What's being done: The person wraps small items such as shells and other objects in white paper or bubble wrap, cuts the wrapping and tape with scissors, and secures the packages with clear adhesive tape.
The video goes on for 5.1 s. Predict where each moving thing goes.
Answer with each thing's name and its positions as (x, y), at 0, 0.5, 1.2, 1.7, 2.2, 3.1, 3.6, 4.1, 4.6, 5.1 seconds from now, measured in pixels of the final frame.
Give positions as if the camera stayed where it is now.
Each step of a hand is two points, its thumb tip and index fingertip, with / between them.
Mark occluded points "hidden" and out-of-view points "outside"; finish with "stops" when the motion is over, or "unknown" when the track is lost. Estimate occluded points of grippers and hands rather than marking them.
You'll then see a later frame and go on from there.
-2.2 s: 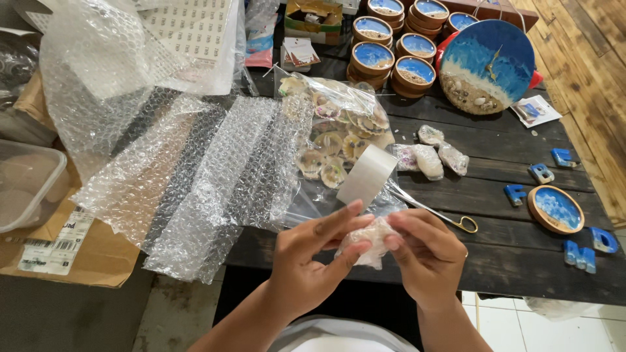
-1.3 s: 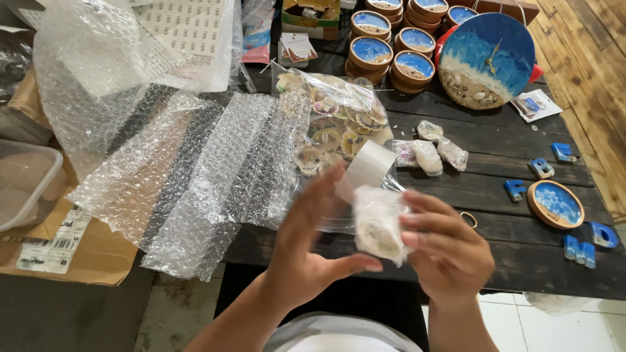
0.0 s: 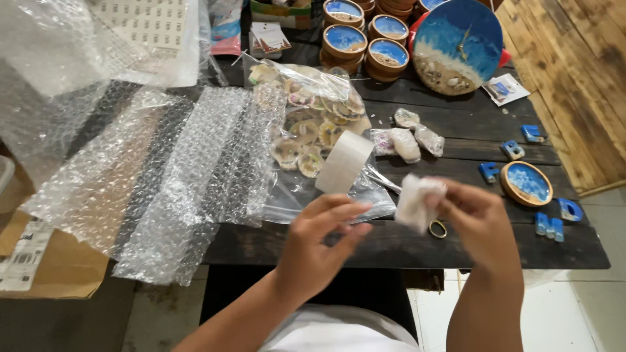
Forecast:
small bubble-wrapped packet: (419, 202) (402, 241) (390, 222) (395, 222) (392, 234) (378, 229) (369, 234) (432, 171) stops
roll of clear tape: (344, 164) (344, 164) (344, 164) (344, 164) (344, 164) (344, 164) (344, 164) (344, 164) (346, 166) (514, 199)
left hand: (368, 229)/(371, 208) (394, 243)/(391, 221) (368, 252)/(366, 221) (364, 249)/(360, 213) (369, 258)/(365, 225) (354, 261)/(352, 228) (359, 243)/(351, 209) (316, 229)/(319, 215) (329, 283)/(332, 282) (277, 283)/(277, 288)
right hand: (433, 202)/(426, 186) (411, 244)/(405, 220) (403, 242)/(403, 240) (403, 249)/(400, 247) (392, 255)/(394, 263) (403, 219)/(395, 198) (373, 257)/(372, 242) (437, 163)/(444, 160) (366, 165)/(367, 131) (531, 200)/(527, 224)

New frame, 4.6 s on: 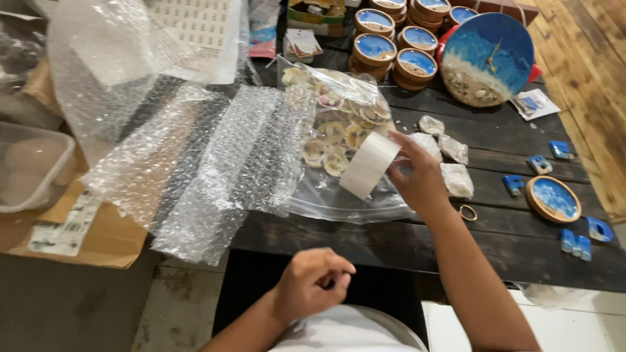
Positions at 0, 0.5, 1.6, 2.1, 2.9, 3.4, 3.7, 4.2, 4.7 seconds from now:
roll of clear tape: (370, 165) (538, 211) (505, 225) stops
gold-handled scissors: (462, 210) (462, 210) (417, 199) (421, 225) (402, 220) stops
large bubble wrap sheet: (205, 164) (205, 164) (237, 171) (236, 171) (226, 157) (228, 159) (233, 153) (232, 154) (242, 170)
clear zip bag of shells: (339, 135) (339, 135) (339, 135) (339, 135) (325, 137) (326, 141) (329, 140) stops
left hand: (349, 274)/(352, 272) (300, 268)/(300, 273) (353, 250)/(356, 229) (320, 273)/(322, 231) (309, 223)/(314, 199) (313, 223)/(309, 200) (311, 188)/(311, 180) (318, 177)/(318, 168) (333, 228)/(334, 213)
right hand: (388, 167)/(392, 134) (556, 213)/(550, 238) (438, 230)/(444, 208) (446, 267)/(447, 251) (350, 216)/(346, 207) (354, 213)/(360, 212) (366, 194)/(382, 197) (339, 177)/(342, 178) (426, 255)/(419, 241)

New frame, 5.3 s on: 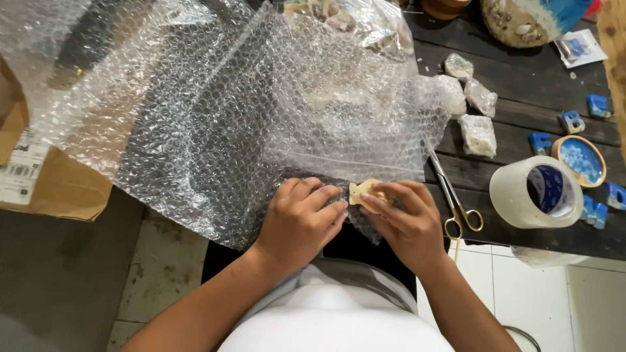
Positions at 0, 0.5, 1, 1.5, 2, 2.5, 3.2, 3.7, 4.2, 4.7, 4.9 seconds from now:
gold-handled scissors: (449, 191) (449, 191) (449, 188) (457, 207) (472, 219) (456, 247) (444, 282) (421, 254) (437, 250) (437, 258) (450, 251)
large bubble wrap sheet: (235, 122) (240, 125) (239, 124) (248, 119) (248, 115) (248, 118) (250, 120) (255, 115) (264, 113) (270, 115) (276, 117)
yellow scallop shell: (365, 192) (364, 203) (372, 206) (382, 187) (387, 181) (408, 185) (443, 188) stops
left hand: (343, 210)/(342, 207) (336, 226)/(347, 209) (350, 225)/(366, 205) (373, 202)/(376, 183) (379, 198)/(380, 180) (383, 220)/(389, 183) (389, 205)/(383, 205) (393, 206)/(384, 206) (391, 208)/(387, 205) (394, 209)/(390, 206) (398, 216)/(395, 215)
right hand: (369, 202)/(362, 196) (364, 223)/(364, 204) (457, 212)/(467, 194) (464, 243)/(471, 232) (471, 249)/(464, 245) (433, 291)/(428, 277) (455, 313)/(421, 335) (421, 281)/(386, 299) (432, 270)/(399, 296) (421, 287)/(393, 301) (421, 271)/(384, 288)

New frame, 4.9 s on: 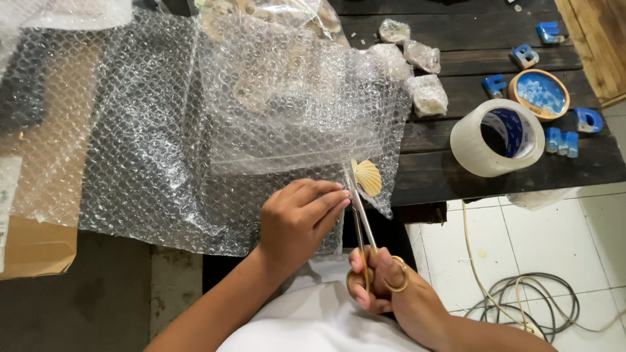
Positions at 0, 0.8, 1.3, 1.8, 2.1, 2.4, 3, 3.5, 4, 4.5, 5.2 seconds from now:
gold-handled scissors: (364, 225) (359, 189) (374, 161) (351, 169) (355, 161) (345, 155) (344, 133) (330, 107) (306, 78) (452, 83) (406, 138)
large bubble wrap sheet: (194, 132) (195, 119) (198, 106) (188, 117) (185, 118) (181, 121) (179, 125) (171, 132) (159, 141) (105, 146) (157, 149)
narrow bubble wrap strip: hidden hidden hidden hidden hidden hidden hidden hidden (334, 69) (334, 69) (341, 104)
left hand: (347, 198)/(345, 197) (336, 164)/(337, 152) (346, 154)/(349, 125) (329, 143)/(331, 143) (328, 144)/(330, 145) (328, 152)/(329, 153) (324, 167)/(327, 172) (305, 178)/(309, 183) (291, 187)/(294, 191) (223, 146)/(219, 132) (313, 154)/(325, 132)
right hand: (383, 247)/(355, 273) (372, 200)/(330, 217) (379, 194)/(346, 216) (350, 207)/(345, 221) (370, 200)/(348, 217) (360, 189)/(340, 206) (357, 153)/(340, 174) (350, 128)/(334, 155) (335, 96)/(330, 124) (450, 135)/(441, 126) (424, 173)/(428, 165)

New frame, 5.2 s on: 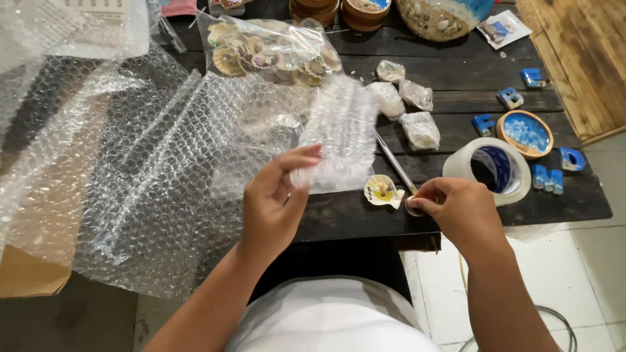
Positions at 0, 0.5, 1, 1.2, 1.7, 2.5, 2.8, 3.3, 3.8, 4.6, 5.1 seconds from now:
gold-handled scissors: (398, 170) (386, 166) stops
yellow scallop shell: (382, 191) (379, 193) (323, 197) (325, 201) (320, 202) (315, 202) (318, 208) (332, 213) (323, 213) (328, 196) (344, 198)
narrow bubble wrap strip: (337, 137) (332, 160) (329, 157) (334, 156) (333, 162) (330, 157) (332, 157) (337, 162) (328, 162) (333, 156) (350, 159)
left hand: (309, 183)/(321, 163) (305, 201)/(301, 172) (298, 216)/(283, 174) (299, 210)/(291, 175) (301, 214)/(305, 187) (311, 217)/(313, 186) (322, 223)/(312, 197) (341, 242)/(331, 195) (325, 224)/(319, 196) (332, 209)/(330, 185) (339, 216)/(336, 187)
right hand: (416, 202)/(419, 195) (392, 210)/(392, 201) (347, 205)/(342, 197) (350, 207)/(341, 198) (348, 209)/(339, 197) (328, 240)/(323, 224) (333, 221)/(338, 217) (354, 224)/(360, 223) (337, 234)/(337, 229) (343, 234)/(340, 219) (370, 211)/(367, 200)

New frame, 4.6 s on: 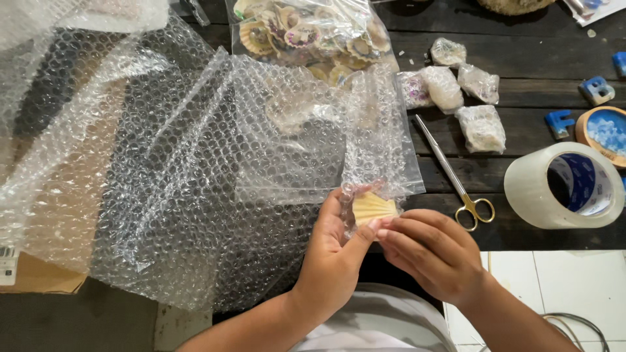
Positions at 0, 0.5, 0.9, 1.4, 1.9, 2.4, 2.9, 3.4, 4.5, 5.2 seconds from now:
large bubble wrap sheet: (184, 166) (184, 166) (184, 166) (184, 166) (184, 166) (184, 166) (166, 162) (190, 165) (202, 153) (209, 153)
yellow scallop shell: (373, 208) (391, 212) (387, 222) (382, 220) (376, 212) (375, 223) (382, 210) (378, 222) (394, 196) (402, 213)
narrow bubble wrap strip: (377, 156) (396, 161) (404, 188) (397, 185) (400, 178) (396, 180) (403, 168) (398, 171) (409, 175) (423, 183)
left hand: (374, 220)/(371, 190) (384, 230)/(379, 193) (368, 217)/(378, 201) (358, 216)/(361, 211) (354, 213)/(356, 208) (350, 228)/(351, 226) (310, 185)/(305, 174) (375, 236)/(374, 222) (389, 190)/(377, 175) (392, 228)/(397, 204)
right hand: (384, 249)/(383, 233) (417, 223)/(414, 209) (412, 224)/(401, 210) (403, 216)/(398, 205) (376, 234)/(379, 209) (380, 235)/(379, 219) (396, 218)/(389, 213) (388, 239)/(385, 227) (392, 219)/(405, 196) (399, 229)/(414, 201)

